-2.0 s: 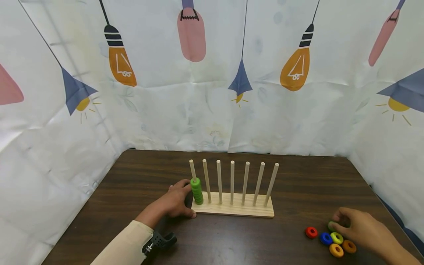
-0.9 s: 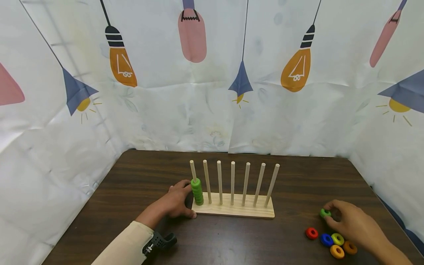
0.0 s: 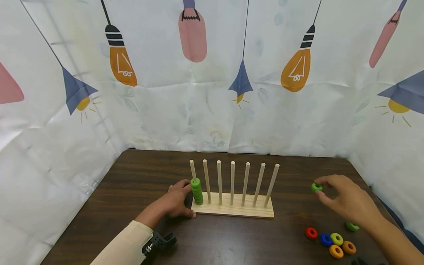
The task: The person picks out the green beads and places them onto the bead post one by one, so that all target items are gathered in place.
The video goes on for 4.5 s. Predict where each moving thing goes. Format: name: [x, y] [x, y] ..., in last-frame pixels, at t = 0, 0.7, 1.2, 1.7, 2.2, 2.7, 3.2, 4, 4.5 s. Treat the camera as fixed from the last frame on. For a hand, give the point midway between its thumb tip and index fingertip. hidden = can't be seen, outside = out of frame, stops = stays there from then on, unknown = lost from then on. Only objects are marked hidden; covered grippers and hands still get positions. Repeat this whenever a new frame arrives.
green bead: [317, 188] [313, 177] [309, 171] [300, 166] [293, 162] [286, 161] [279, 160] [268, 160] [261, 160]
right hand: [312, 193] [308, 182] [304, 175] [296, 169] [288, 166] [282, 163] [274, 162] [263, 163] [256, 163]

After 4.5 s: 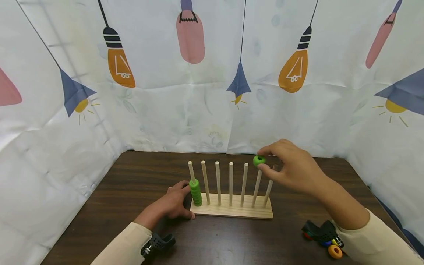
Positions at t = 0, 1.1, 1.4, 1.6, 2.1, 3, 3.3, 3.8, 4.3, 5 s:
green bead: [259, 161] [243, 160] [239, 160] [236, 160] [229, 160] [215, 160] [211, 159] [204, 159] [196, 159] [190, 159]
right hand: [254, 164] [237, 163] [233, 163] [230, 163] [223, 163] [208, 162] [203, 162] [196, 162] [188, 162] [182, 163]

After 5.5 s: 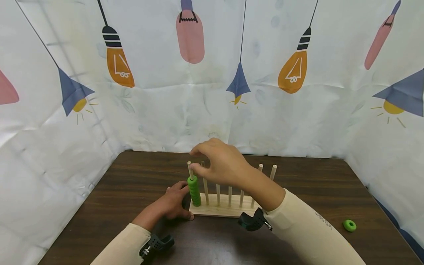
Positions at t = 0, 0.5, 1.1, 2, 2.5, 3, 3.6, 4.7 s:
right hand: [184, 163] [215, 159] [250, 159] [291, 175] [305, 189] [323, 201] [336, 215] [341, 230]

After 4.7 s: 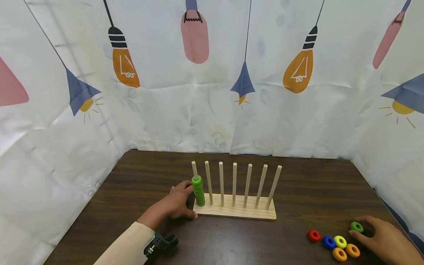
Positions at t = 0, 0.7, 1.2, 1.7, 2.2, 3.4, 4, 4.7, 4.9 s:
green bead: [356, 227] [342, 213] [324, 200] [314, 191] [309, 179] [293, 163] [287, 161] [276, 160] [273, 160]
right hand: [347, 232] [335, 217] [316, 205] [306, 194] [301, 182] [285, 167] [278, 164] [268, 165] [265, 165]

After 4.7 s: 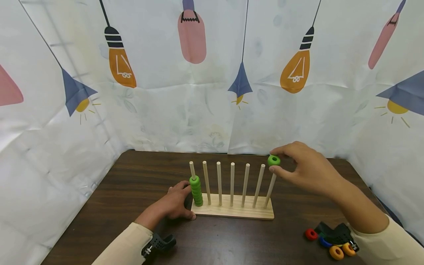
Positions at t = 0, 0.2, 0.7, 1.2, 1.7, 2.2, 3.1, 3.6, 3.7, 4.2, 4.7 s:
green bead: [274, 160] [271, 160] [262, 161] [256, 161] [247, 162] [240, 161] [225, 160] [218, 160] [216, 159] [206, 159] hidden
right hand: [266, 165] [263, 165] [254, 166] [247, 167] [239, 167] [231, 167] [216, 165] [209, 165] [206, 164] [196, 164] unknown

